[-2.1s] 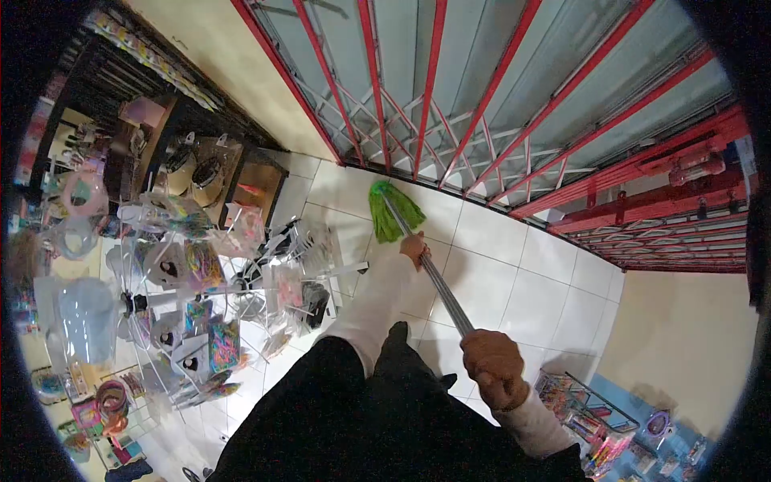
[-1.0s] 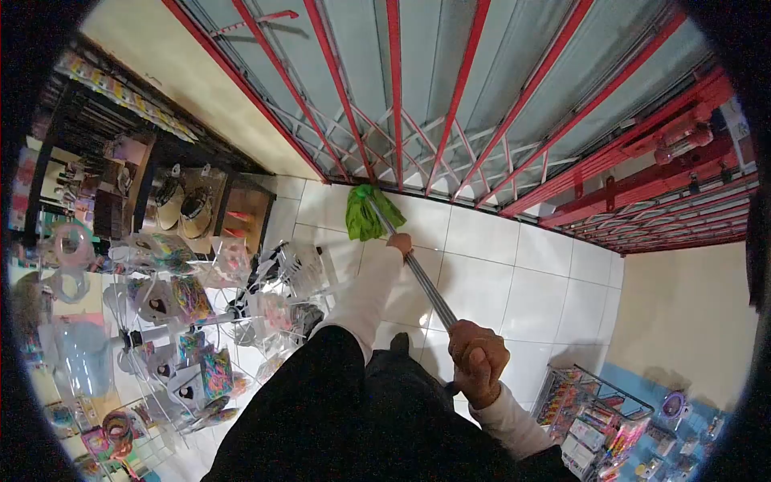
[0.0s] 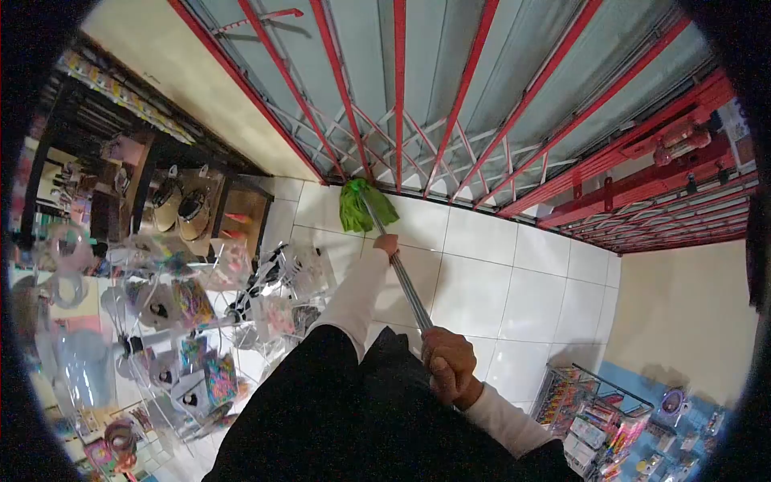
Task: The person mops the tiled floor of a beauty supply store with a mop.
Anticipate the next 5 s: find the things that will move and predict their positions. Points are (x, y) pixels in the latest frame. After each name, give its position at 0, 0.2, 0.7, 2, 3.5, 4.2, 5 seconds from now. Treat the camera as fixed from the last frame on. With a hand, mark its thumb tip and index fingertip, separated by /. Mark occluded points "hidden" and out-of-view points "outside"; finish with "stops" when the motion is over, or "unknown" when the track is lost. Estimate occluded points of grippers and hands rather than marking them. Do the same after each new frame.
green mop with metal handle: (398, 264) (408, 254) (412, 261) (425, 248) (459, 337) (556, 448) (472, 287)
left hand: (399, 249)/(393, 247) (407, 248)/(401, 244) (405, 254)/(402, 248) (419, 243)/(413, 243) (446, 292)/(444, 295) (539, 379)/(536, 385) (461, 264)/(457, 266)
right hand: (445, 355)/(441, 366) (470, 332)/(466, 352) (481, 338)/(472, 358) (524, 313)/(508, 336) (537, 453)/(531, 463) unknown

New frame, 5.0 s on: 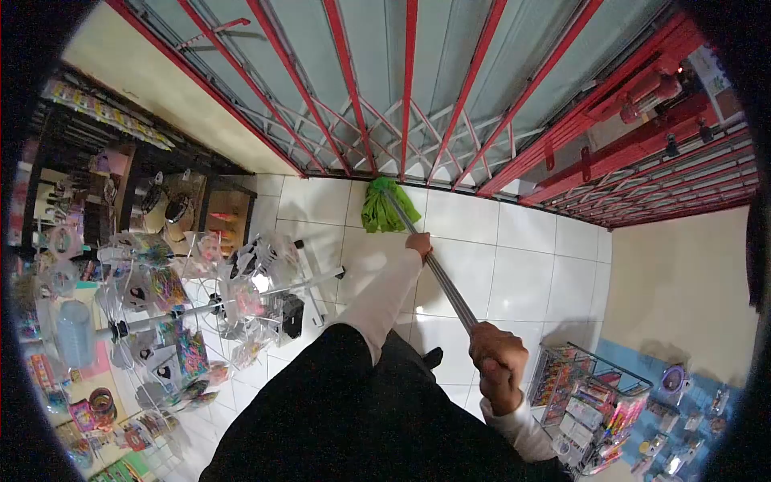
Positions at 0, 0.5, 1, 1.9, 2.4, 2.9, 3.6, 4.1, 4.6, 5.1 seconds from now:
green mop with metal handle: (432, 261) (432, 260) (419, 271) (426, 302) (355, 227) (356, 223) (353, 237) (332, 215) (338, 228) (337, 250)
left hand: (433, 242)/(429, 245) (432, 239)/(434, 242) (420, 238)/(420, 246) (424, 276)/(420, 272) (368, 227)/(364, 225) (384, 229)/(371, 226) (369, 226)/(367, 229) (346, 214)/(343, 215) (351, 221)/(352, 225) (347, 240)/(342, 236)
right hand: (487, 363)/(486, 367) (498, 368)/(494, 369) (447, 382)/(451, 385) (515, 433)/(510, 413) (390, 284)/(400, 297) (367, 259)/(382, 281) (359, 278)/(376, 299) (338, 250)/(347, 261) (316, 254)/(332, 276) (356, 320)/(366, 331)

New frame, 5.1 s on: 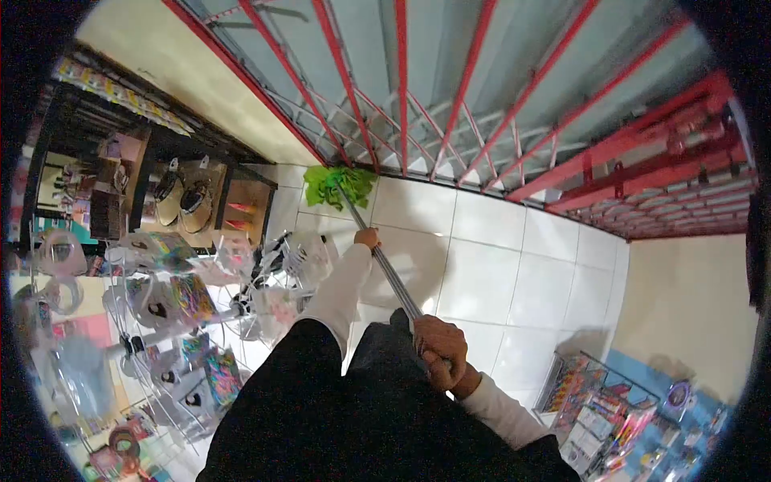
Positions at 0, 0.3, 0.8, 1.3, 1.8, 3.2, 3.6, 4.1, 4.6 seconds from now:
green mop with metal handle: (381, 257) (450, 337) (528, 446) (464, 462) (439, 456) (548, 435) (553, 423) (644, 418) (651, 400)
left hand: (380, 241)/(375, 237) (434, 291)/(432, 281) (544, 391)/(532, 407) (476, 410)/(462, 417) (436, 403)/(427, 408) (521, 397)/(517, 395) (527, 397)/(524, 395) (625, 404)/(621, 402) (634, 388)/(631, 384)
right hand: (429, 347)/(433, 356) (522, 450)/(519, 449) outside outside outside outside (589, 467)/(587, 466) (657, 463)/(658, 462) (659, 451)/(660, 448)

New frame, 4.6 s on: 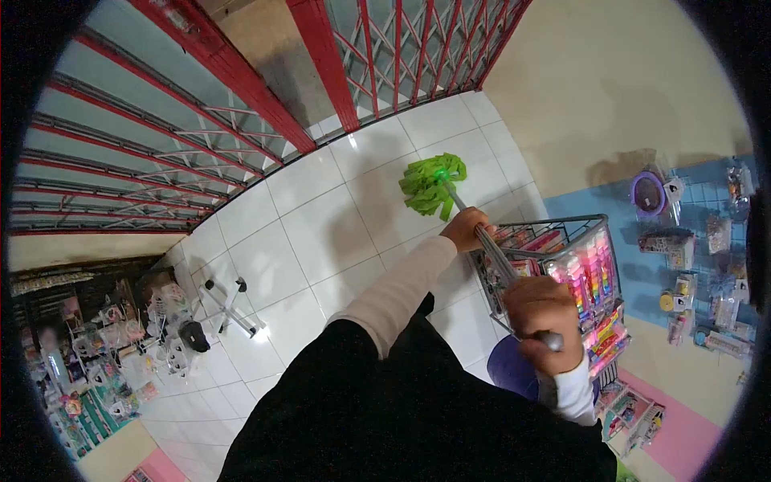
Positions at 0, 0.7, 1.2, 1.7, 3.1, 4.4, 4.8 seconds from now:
green mop with metal handle: (483, 236) (331, 276) (511, 192) (520, 170) (491, 249) (612, 149) (602, 145)
left hand: (492, 231)/(479, 230) (343, 276)/(338, 275) (501, 208)/(497, 206) (519, 180)/(506, 181) (476, 248)/(468, 245) (578, 176)/(572, 170) (567, 171)/(561, 166)
right hand: (517, 351)/(538, 334) (389, 306)/(395, 308) (609, 240)/(610, 231) (565, 229)/(578, 218) (551, 331)/(564, 329) (664, 142)/(673, 158) (651, 129)/(658, 144)

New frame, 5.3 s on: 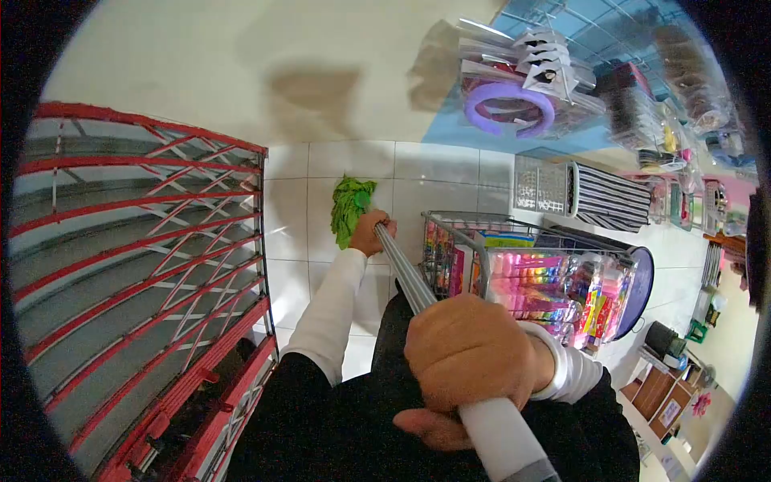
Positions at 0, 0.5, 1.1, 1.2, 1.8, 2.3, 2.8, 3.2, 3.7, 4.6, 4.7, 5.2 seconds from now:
green mop with metal handle: (385, 237) (421, 220) (537, 194) (550, 194) (589, 192) (523, 191) (375, 221) (542, 207) (568, 204) (321, 280) (327, 297) (424, 394)
left hand: (393, 225)/(383, 228) (410, 217)/(399, 221) (501, 202)/(495, 200) (514, 202)/(508, 199) (570, 210)/(564, 199) (508, 209)/(504, 200) (378, 212)/(367, 213) (508, 212)/(505, 198) (547, 215)/(539, 210) (331, 258)/(324, 263) (338, 267)/(331, 270) (443, 323)/(437, 321)
right hand: (401, 414)/(454, 403) (523, 389)/(537, 365) (637, 309)/(650, 303) (641, 296)/(655, 295) (718, 279)/(702, 284) (666, 332)/(666, 311) (466, 358)/(487, 337) (690, 284)/(682, 288) (645, 255)/(652, 243) (350, 367)/(373, 351) (362, 397)/(384, 383) outside

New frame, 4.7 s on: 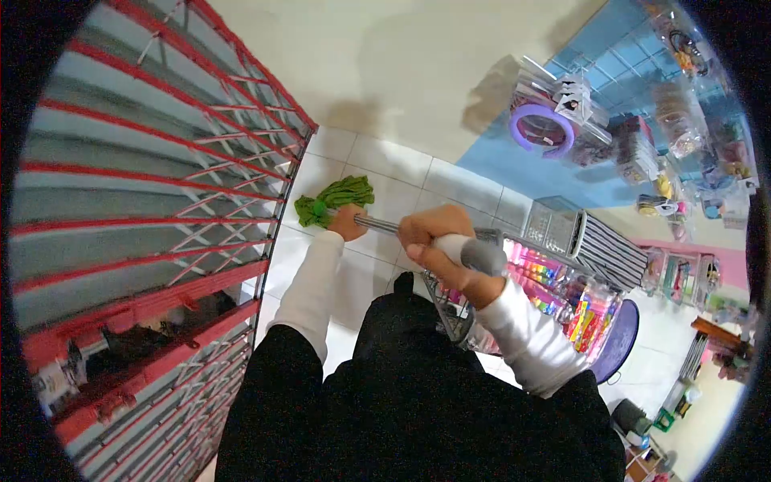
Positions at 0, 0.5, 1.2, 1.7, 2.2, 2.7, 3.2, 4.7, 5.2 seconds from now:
green mop with metal handle: (367, 221) (425, 341) (345, 459) (354, 476) outside outside outside outside outside
left hand: (368, 222)/(360, 224) (445, 302)/(440, 299) (357, 429)/(354, 425) (363, 444)/(359, 443) (429, 444)/(422, 443) (395, 475)/(393, 471) outside outside outside
right hand: (410, 253)/(429, 250) (444, 456)/(466, 447) outside outside outside outside outside outside outside

